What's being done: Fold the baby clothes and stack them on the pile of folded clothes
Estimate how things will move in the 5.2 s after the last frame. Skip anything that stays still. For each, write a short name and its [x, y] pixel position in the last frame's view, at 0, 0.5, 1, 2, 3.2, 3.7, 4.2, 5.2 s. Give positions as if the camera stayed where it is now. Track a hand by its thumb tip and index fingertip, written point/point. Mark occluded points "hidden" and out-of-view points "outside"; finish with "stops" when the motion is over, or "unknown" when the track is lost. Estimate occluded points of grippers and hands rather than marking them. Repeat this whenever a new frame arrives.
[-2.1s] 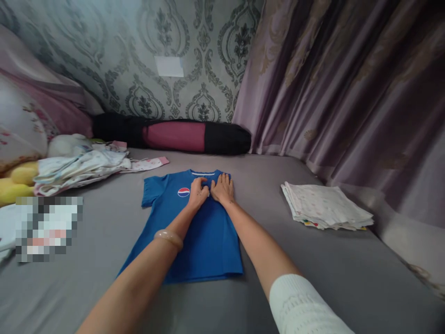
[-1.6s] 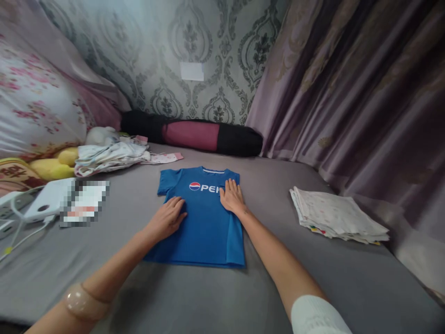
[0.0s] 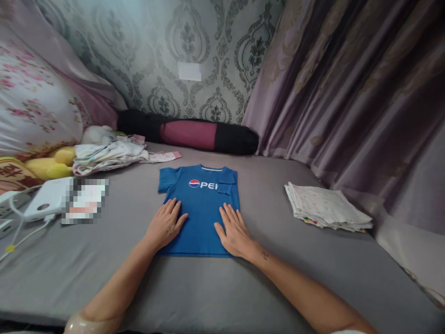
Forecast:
left hand: [186, 215]/[181, 203] [187, 215]/[183, 204] [187, 216]/[183, 204] [171, 205]/[170, 199] [161, 209]/[157, 216] [164, 210]/[162, 217] [173, 208]/[170, 214] [180, 210]/[185, 208]
right hand: [216, 224]/[220, 208] [222, 182]/[227, 175] [216, 174]/[221, 169] [201, 174]/[205, 168] [159, 181]/[159, 176] [177, 168]/[175, 165] [189, 170]/[187, 166] [206, 173]/[206, 169]

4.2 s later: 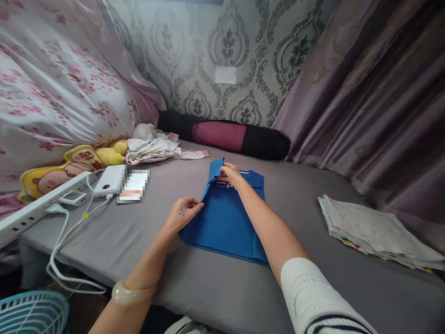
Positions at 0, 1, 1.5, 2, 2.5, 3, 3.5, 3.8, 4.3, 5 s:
left hand: [204, 204]/[200, 209] [210, 207]/[213, 206] [217, 214]/[216, 199] [218, 214]/[217, 199] [217, 218]/[216, 203] [188, 191]/[191, 187] [182, 195]/[186, 190] [180, 194]/[185, 189] [192, 195]/[196, 190] [210, 210]/[214, 202]
right hand: [219, 170]/[217, 166] [234, 175]/[233, 170] [218, 165]/[219, 167] [218, 164]/[217, 164] [209, 174]/[215, 168] [204, 181]/[210, 174] [199, 189]/[204, 180] [185, 223]/[191, 205] [212, 187]/[207, 184] [234, 174]/[235, 174]

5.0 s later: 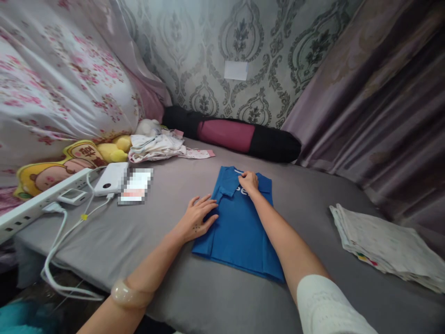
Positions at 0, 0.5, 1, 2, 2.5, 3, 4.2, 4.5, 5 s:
blue Pepsi T-shirt: [239, 220] [239, 221] [237, 220] [238, 220] [240, 218] [241, 217] [244, 218] [244, 217] [245, 206]
left hand: [216, 216]/[220, 207] [216, 216]/[219, 207] [217, 216]/[220, 208] [218, 219]/[221, 210] [222, 209]/[215, 205] [224, 212]/[223, 213] [192, 246]/[210, 242] [198, 241]/[212, 235] [213, 215]/[205, 223]
right hand: [241, 177]/[241, 176] [225, 180]/[223, 179] [215, 173]/[222, 167] [216, 180]/[221, 172] [252, 200]/[248, 198] [261, 226]/[258, 221] [286, 278]/[265, 260] [283, 275]/[264, 245] [279, 239]/[271, 237]

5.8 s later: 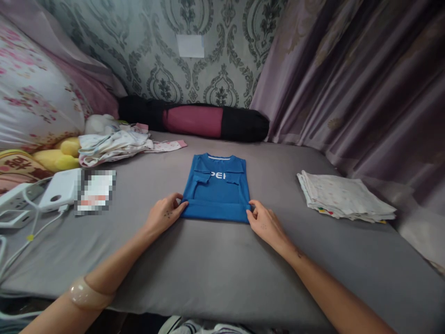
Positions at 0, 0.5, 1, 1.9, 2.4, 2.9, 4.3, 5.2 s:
blue Pepsi T-shirt: [218, 187] [217, 188] [217, 187] [217, 187] [217, 187] [217, 187] [217, 184] [218, 198]
left hand: [188, 202]/[184, 200] [215, 227]/[220, 205] [214, 223]/[219, 206] [201, 206]/[202, 190] [198, 204]/[195, 189] [204, 210]/[203, 193] [189, 211]/[200, 205] [185, 211]/[190, 206]
right hand: [250, 211]/[248, 203] [221, 227]/[217, 207] [218, 228]/[215, 209] [230, 215]/[230, 197] [236, 209]/[240, 195] [231, 216]/[233, 198] [248, 213]/[236, 204] [253, 217]/[246, 212]

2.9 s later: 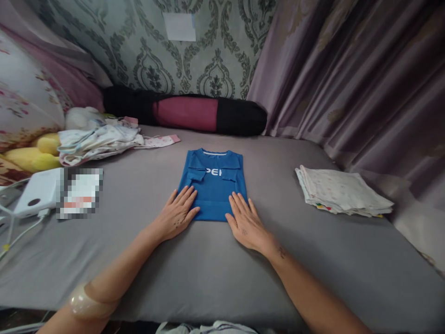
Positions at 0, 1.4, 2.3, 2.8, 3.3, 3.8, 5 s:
blue Pepsi T-shirt: [213, 186] [213, 183] [213, 198] [216, 186] [215, 179] stops
left hand: [199, 210]/[198, 192] [183, 213]/[195, 205] [178, 213]/[183, 207] [187, 178]/[190, 177] [190, 165]/[191, 163] [192, 162]/[191, 162] [214, 175]/[211, 165]
right hand: [227, 216]/[229, 197] [245, 212]/[232, 203] [250, 217]/[243, 212] [244, 181]/[243, 180] [242, 166]/[242, 168] [241, 163]/[243, 165] [217, 176]/[217, 165]

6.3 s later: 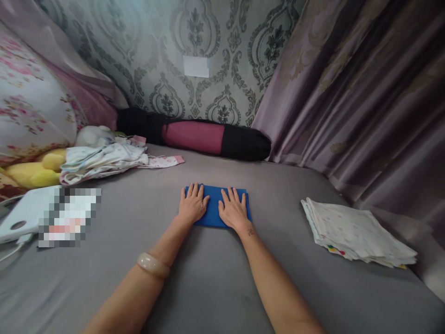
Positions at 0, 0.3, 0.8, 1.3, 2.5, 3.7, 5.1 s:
left hand: [208, 197]/[203, 186] [208, 196]/[203, 186] [204, 196]/[198, 186] [197, 192]/[192, 182] [211, 199]/[205, 188] [211, 200]/[208, 191] [199, 183]/[199, 182]
right hand: [221, 202]/[222, 190] [221, 202]/[223, 190] [232, 199]/[239, 190] [239, 196]/[245, 189] [229, 199]/[236, 190] [214, 206]/[216, 195] [244, 188]/[236, 181]

